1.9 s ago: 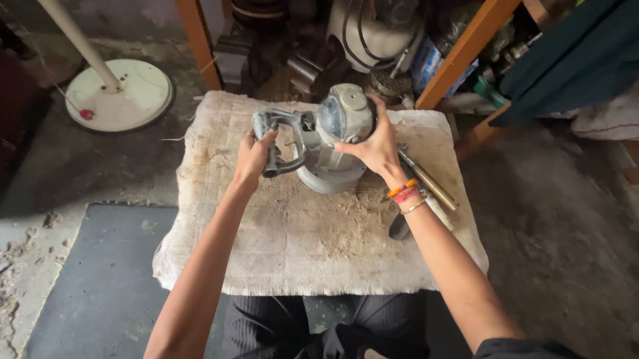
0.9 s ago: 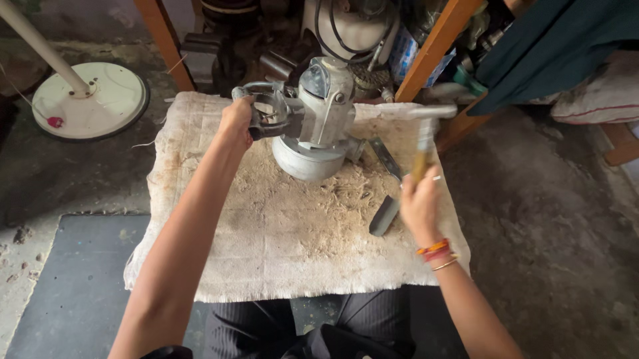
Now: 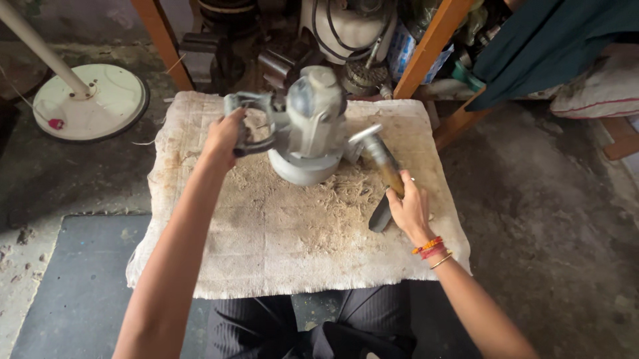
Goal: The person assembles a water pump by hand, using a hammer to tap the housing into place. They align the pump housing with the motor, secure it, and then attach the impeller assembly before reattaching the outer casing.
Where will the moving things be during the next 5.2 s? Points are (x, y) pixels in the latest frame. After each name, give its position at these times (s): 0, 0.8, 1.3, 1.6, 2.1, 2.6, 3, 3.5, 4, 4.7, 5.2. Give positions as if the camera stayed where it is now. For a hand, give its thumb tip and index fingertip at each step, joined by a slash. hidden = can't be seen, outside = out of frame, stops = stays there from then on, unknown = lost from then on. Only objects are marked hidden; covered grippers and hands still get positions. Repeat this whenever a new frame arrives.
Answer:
grey metal pump with handle: (305, 128) (285, 145) (292, 143) (295, 139) (302, 133) (316, 110) (319, 105) (316, 111) (313, 115) (306, 130) (308, 127)
small hammer with brown handle: (384, 163) (375, 148) (374, 153) (379, 159) (386, 154) (370, 176) (329, 193) (402, 159) (390, 184) stops
left hand: (241, 108)/(243, 113) (216, 142)/(226, 145) (222, 137)/(230, 143) (227, 130)/(233, 135) (236, 113)/(242, 120) (264, 75)/(272, 76) (274, 65)/(280, 63) (262, 85)/(269, 83) (261, 91)/(267, 99) (246, 113)/(249, 119) (257, 129)/(262, 128)
right hand: (389, 186)/(397, 171) (387, 175)/(389, 146) (390, 174)/(396, 145) (389, 181)/(396, 154) (390, 180)/(398, 158) (373, 192)/(378, 168) (355, 190)/(343, 178) (406, 183)/(414, 158) (317, 96)/(356, 38) (305, 121)/(333, 68) (316, 119)/(325, 58)

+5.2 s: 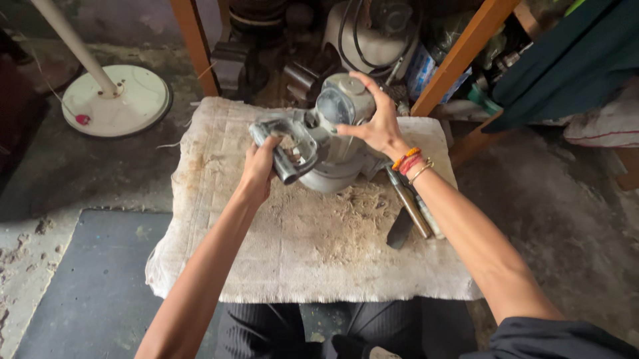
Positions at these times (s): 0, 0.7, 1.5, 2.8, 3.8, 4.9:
grey metal pump with handle: (326, 138) (317, 145) (320, 147) (320, 153) (321, 152) (319, 145)
left hand: (276, 137)/(280, 136) (256, 135)/(256, 141) (337, 198)/(300, 156) (340, 198)/(285, 153) (338, 199)/(288, 151) (274, 155)/(267, 150)
right hand: (335, 131)/(348, 73) (334, 159)/(347, 80) (334, 155)/(337, 89) (346, 155)/(315, 115) (350, 154)/(316, 115) (334, 160)/(348, 103)

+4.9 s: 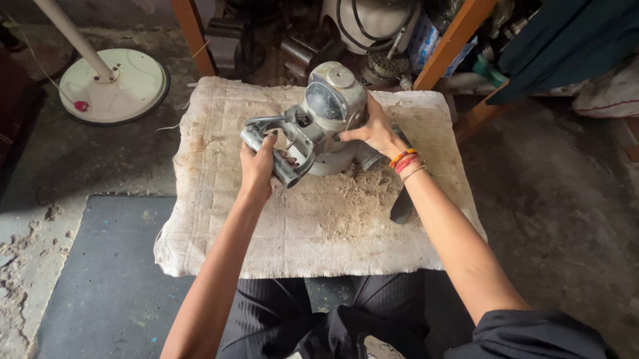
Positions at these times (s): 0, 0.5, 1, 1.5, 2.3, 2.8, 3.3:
grey metal pump with handle: (319, 125) (326, 126) (318, 128) (328, 101) stops
small hammer with brown handle: (409, 176) (409, 176) (409, 176) (400, 166) (379, 171) (393, 133) (411, 157)
left hand: (274, 136)/(267, 131) (277, 127)/(273, 124) (265, 129)/(263, 128) (285, 81)/(286, 84) (287, 61)/(286, 57) (292, 63)/(290, 61) (287, 68)/(288, 67)
right hand: (335, 139)/(348, 80) (343, 137)/(353, 92) (381, 122)/(385, 90) (393, 173)/(407, 167) (366, 182)/(374, 172) (397, 163)/(408, 140) (412, 177)/(416, 167)

